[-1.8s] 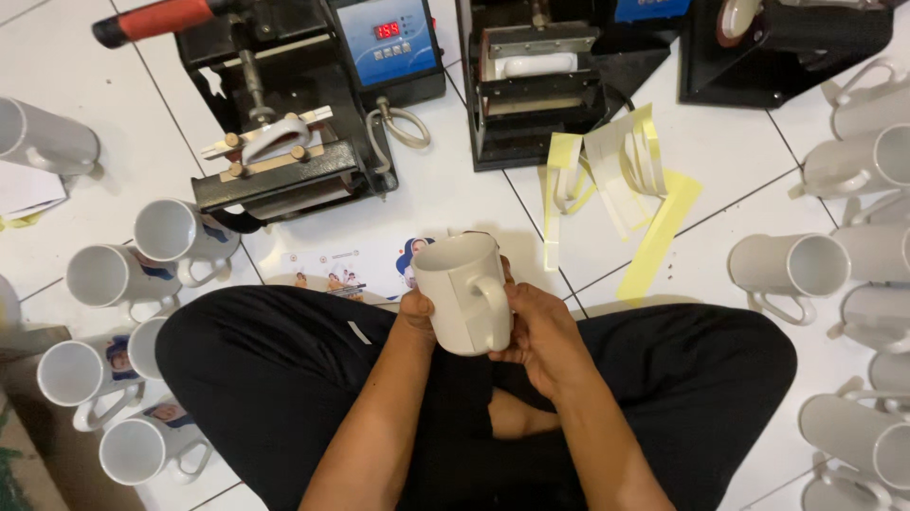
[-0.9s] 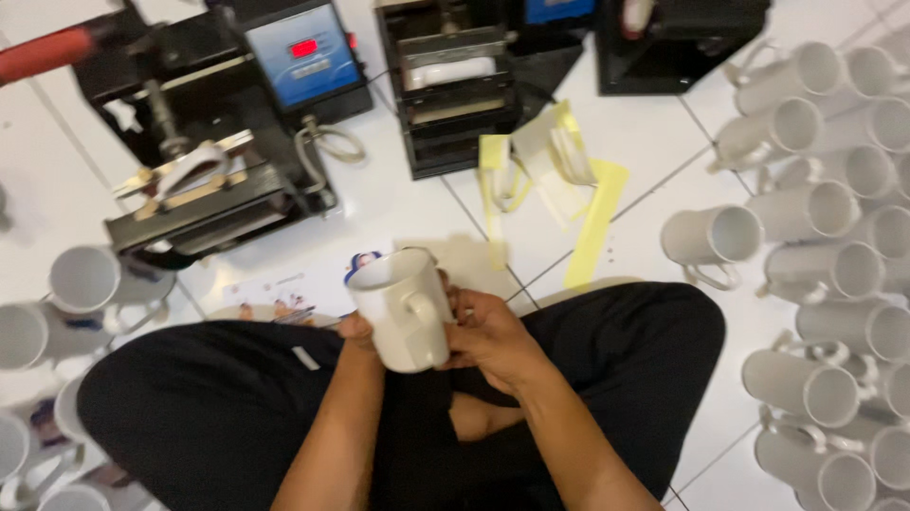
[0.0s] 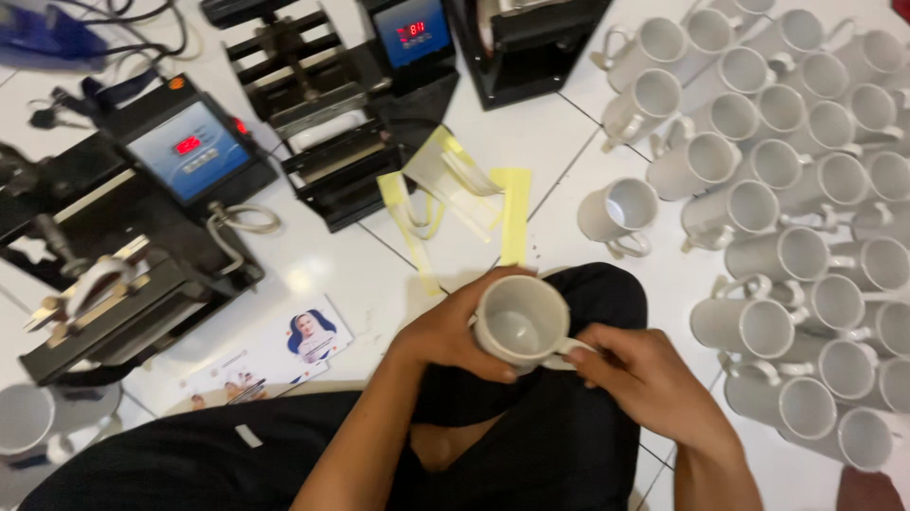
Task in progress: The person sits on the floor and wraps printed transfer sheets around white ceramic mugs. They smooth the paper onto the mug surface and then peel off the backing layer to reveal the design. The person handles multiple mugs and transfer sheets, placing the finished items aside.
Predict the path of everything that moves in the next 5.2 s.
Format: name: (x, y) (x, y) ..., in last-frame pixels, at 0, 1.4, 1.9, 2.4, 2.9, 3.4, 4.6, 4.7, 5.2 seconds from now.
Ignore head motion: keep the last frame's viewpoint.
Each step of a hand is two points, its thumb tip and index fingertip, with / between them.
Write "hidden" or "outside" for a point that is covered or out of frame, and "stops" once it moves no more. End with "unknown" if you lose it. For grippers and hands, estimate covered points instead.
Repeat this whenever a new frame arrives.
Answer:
white mug wrapped in paper: (520, 324) (681, 279) (680, 261) stops
white ceramic mug: (742, 326) (742, 326) (742, 326) (745, 337) (637, 381) (293, 339) (287, 297) (299, 293) (322, 308)
printed transfer sheet: (263, 358) (263, 358) (263, 358) (263, 358) (263, 358) (263, 358) (401, 280) (399, 272) (356, 348)
left hand: (511, 384)/(523, 277) (402, 320)/(384, 292) (404, 319)/(387, 294) (394, 309)/(384, 291) (400, 359)/(438, 315) (282, 381)/(273, 331) (270, 338)/(249, 353) (283, 330)/(260, 346) (314, 333)/(283, 351)
right hand: (571, 356)/(586, 384) (690, 326)/(677, 333) (732, 354)/(761, 342) (751, 358)/(776, 366) (648, 420)/(666, 393) (284, 369)/(306, 352) (401, 279)/(402, 274) (401, 275)/(396, 260) (355, 310)/(361, 317)

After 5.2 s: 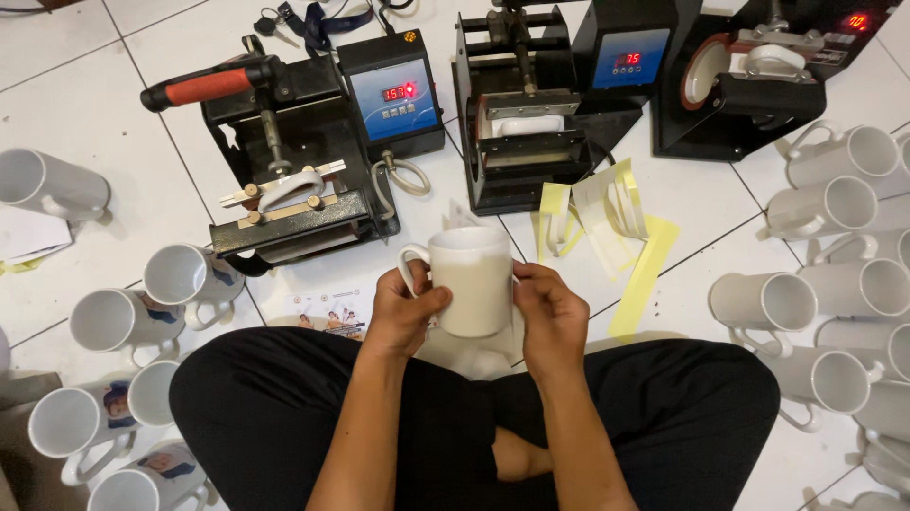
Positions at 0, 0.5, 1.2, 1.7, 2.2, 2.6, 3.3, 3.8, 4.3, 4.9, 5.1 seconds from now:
white ceramic mug: (471, 281) (499, 306) (567, 354) (543, 383) (496, 322) (498, 320) (499, 324) (497, 329) stops
printed transfer sheet: (476, 329) (487, 349) (488, 331) (512, 387) (488, 353) (494, 337) (494, 340) (493, 341) stops
left hand: (453, 301)/(418, 305) (485, 331)/(440, 330) (448, 349)/(461, 322) (503, 404)/(534, 340) (483, 362)/(502, 310) (489, 337)/(493, 309) (485, 337)/(497, 318) (493, 363)/(499, 308) (498, 366)/(500, 307) (495, 371)/(497, 302) (489, 370)/(495, 297)
right hand: (521, 297)/(518, 305) (545, 297)/(518, 281) (602, 371)/(562, 334) (588, 377)/(513, 360) (547, 319)/(532, 336) (539, 332)/(543, 323) (558, 331)/(553, 342) (517, 352)/(558, 346) (517, 352)/(558, 348) (509, 356)/(554, 349) (507, 356)/(550, 350)

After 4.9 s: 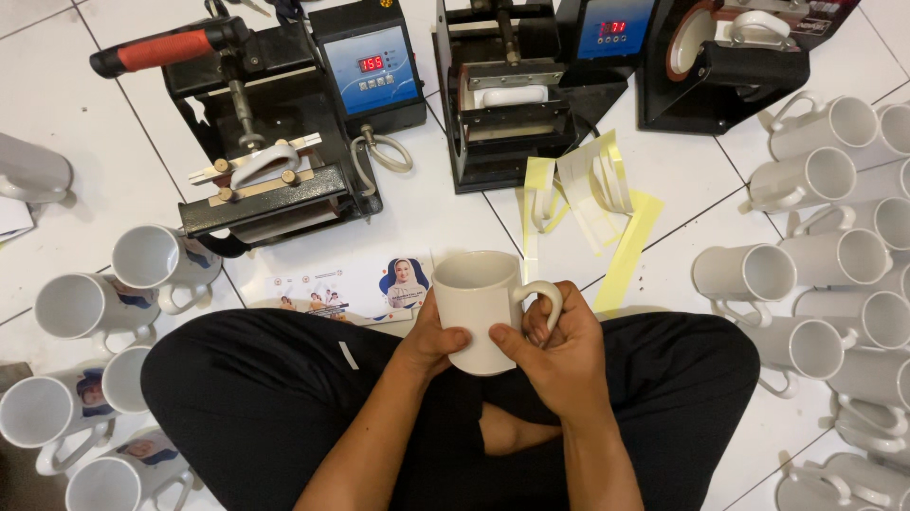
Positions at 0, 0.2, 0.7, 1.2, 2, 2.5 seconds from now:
white ceramic mug: (478, 311) (476, 311) (474, 314) (463, 317) (444, 325) (436, 330)
printed transfer sheet: (475, 325) (474, 325) (469, 328) (453, 334) (424, 345) (413, 350)
left hand: (481, 351)/(483, 281) (475, 350)/(481, 277) (471, 359)/(480, 278) (445, 356)/(481, 290) (415, 368)/(476, 288) (406, 373)/(471, 290)
right hand: (496, 336)/(541, 327) (494, 336)/(536, 328) (491, 340)/(536, 331) (476, 351)/(528, 349) (444, 368)/(486, 317) (433, 373)/(482, 321)

